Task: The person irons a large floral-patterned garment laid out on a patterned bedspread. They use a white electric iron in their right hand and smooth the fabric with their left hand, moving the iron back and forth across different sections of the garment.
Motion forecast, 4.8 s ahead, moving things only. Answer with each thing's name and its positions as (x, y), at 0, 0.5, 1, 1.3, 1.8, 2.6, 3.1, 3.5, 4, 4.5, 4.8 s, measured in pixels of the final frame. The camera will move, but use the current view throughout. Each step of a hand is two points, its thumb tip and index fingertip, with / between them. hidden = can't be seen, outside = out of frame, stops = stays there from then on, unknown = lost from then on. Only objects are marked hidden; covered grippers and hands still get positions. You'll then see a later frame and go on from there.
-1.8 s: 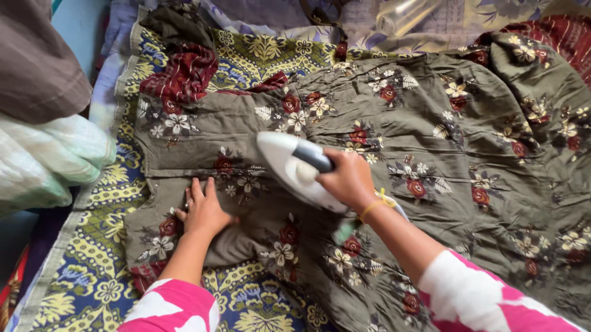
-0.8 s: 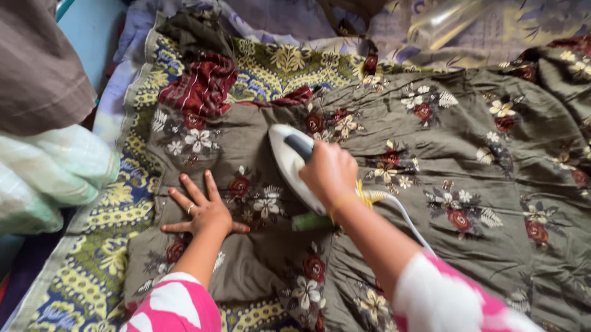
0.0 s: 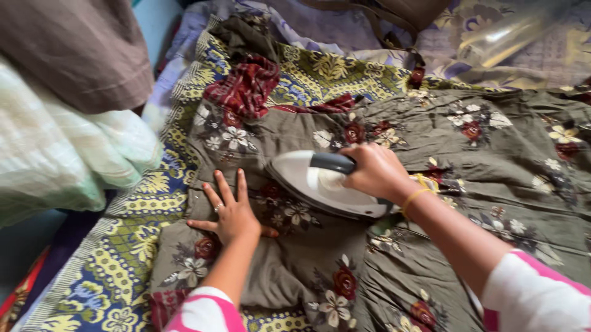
white electric iron: (325, 183) (248, 160) (241, 138) (241, 151) (253, 147) (321, 157) (335, 154) (395, 193) (392, 189) (421, 291) (425, 207)
left hand: (263, 225)/(234, 168) (274, 222)/(210, 182) (275, 228)/(210, 181) (274, 228)/(210, 182) (275, 226)/(210, 182) (274, 226)/(210, 182) (276, 230)/(211, 186) (273, 227)/(207, 182) (270, 234)/(210, 187) (264, 246)/(246, 227) (270, 242)/(247, 222)
right hand: (344, 179)/(337, 161) (269, 145)/(264, 137) (258, 129)/(258, 121) (253, 143)/(258, 132) (271, 135)/(270, 127) (337, 148)/(339, 141) (347, 150)/(350, 139) (415, 182)/(420, 174) (417, 184)/(419, 173) (443, 313)/(452, 303) (436, 206)/(451, 202)

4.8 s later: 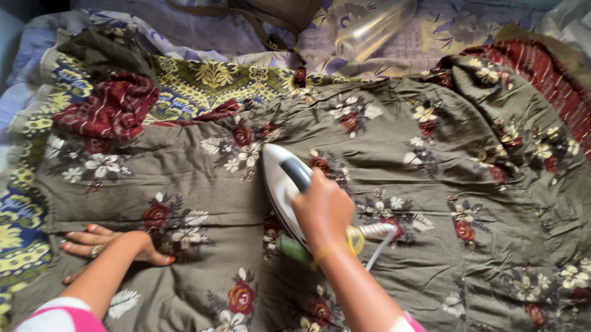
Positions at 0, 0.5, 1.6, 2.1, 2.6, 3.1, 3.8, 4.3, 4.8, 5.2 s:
white electric iron: (292, 194) (325, 131) (313, 180) (357, 275) (391, 253) (416, 226) (453, 298) (442, 288) (468, 297) (489, 287)
left hand: (171, 263)/(145, 248) (167, 258)/(90, 224) (173, 253)/(85, 222) (258, 247)/(253, 219) (307, 241)/(301, 212) (304, 238)/(299, 209) (299, 237)/(294, 208) stops
right hand: (300, 191)/(312, 185) (338, 127)/(347, 125) (319, 173)/(325, 172) (361, 275)/(374, 267) (397, 248)/(408, 242) (431, 223)/(438, 219) (468, 293)/(473, 284) (447, 280)/(445, 286) (479, 296)/(481, 306) (497, 280)/(498, 290)

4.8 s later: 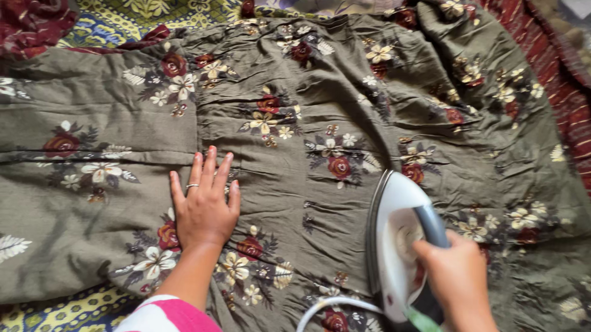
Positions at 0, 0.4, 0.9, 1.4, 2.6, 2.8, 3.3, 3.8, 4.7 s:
white electric iron: (408, 244) (432, 234) (492, 230) (518, 223) (394, 239) (299, 226) (429, 220) (446, 188) (331, 146)
left hand: (234, 184)/(227, 153) (233, 183)/(226, 153) (229, 182)/(221, 151) (232, 185)/(226, 153) (233, 200)/(228, 159) (217, 209)/(222, 158) (224, 184)/(231, 154) (221, 181)/(228, 153) (223, 176)/(232, 145)
right hand: (418, 243)/(420, 253) (440, 227)/(441, 237) (505, 229)/(503, 238) (534, 227)/(533, 229) (405, 233)/(402, 234) (296, 216)/(309, 210) (438, 215)/(439, 220) (461, 168)/(462, 175) (327, 125)/(331, 136)

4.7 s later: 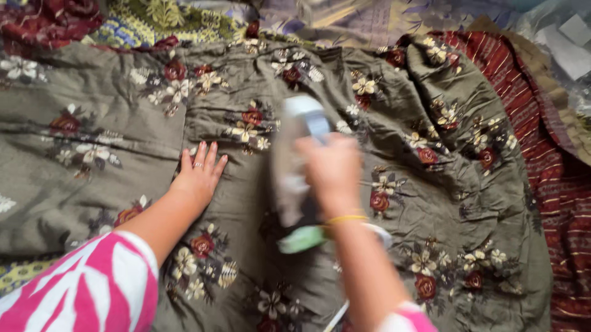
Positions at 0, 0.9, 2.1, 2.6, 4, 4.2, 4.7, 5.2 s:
white electric iron: (301, 161) (303, 145) (312, 79) (309, 60) (358, 121) (381, 160) (389, 124) (427, 175)
left hand: (211, 179)/(224, 153) (210, 178)/(224, 152) (258, 146)/(277, 85) (255, 141)/(275, 81) (250, 148)/(271, 79) (250, 148)/(271, 79) (253, 152)/(271, 81) (251, 145)/(271, 83)
right hand: (300, 143)/(303, 154) (313, 138)/(322, 139) (323, 64)/(327, 70) (318, 43)/(322, 46) (366, 107)/(369, 110) (391, 150)/(394, 152) (404, 109)/(406, 116) (443, 163)/(446, 168)

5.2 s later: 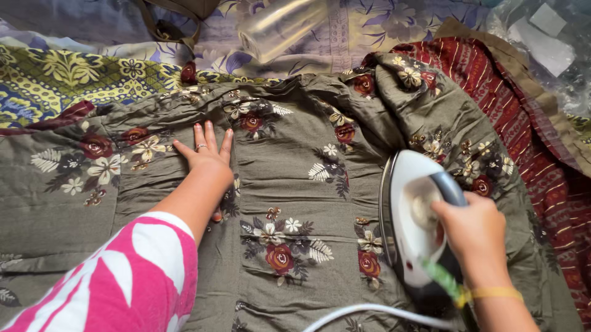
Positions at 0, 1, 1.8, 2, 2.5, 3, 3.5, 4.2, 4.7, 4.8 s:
white electric iron: (421, 219) (451, 197) (487, 231) (486, 215) (477, 174) (504, 226) outside outside outside outside
left hand: (214, 208)/(226, 129) (230, 172)/(225, 128) (225, 174)/(222, 128) (227, 172)/(222, 126) (224, 175)/(221, 128) (215, 190)/(223, 126) (215, 252)/(205, 215) outside outside outside
right hand: (437, 205)/(442, 208) (468, 176)/(476, 184) (507, 218)/(507, 229) (504, 199)/(509, 208) (490, 153)/(499, 163) (526, 211)/(536, 221) outside outside outside outside

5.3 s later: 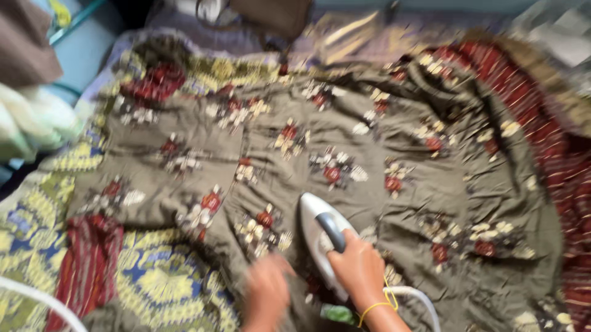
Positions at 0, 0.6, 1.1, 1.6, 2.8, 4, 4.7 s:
white electric iron: (329, 242) (314, 224) (309, 257) (263, 188) (202, 184) (182, 202) (136, 177)
left hand: (274, 247)/(278, 245) (219, 240)/(207, 219) (216, 231)/(196, 225) (215, 186)/(201, 222) (88, 211)/(97, 221) (92, 216)/(102, 216) (62, 173)/(29, 180)
right hand: (331, 250)/(342, 239) (320, 224)/(327, 217) (318, 262)/(329, 251) (268, 187)/(274, 177) (207, 186)/(213, 170) (189, 200)/(196, 192) (146, 176)/(154, 172)

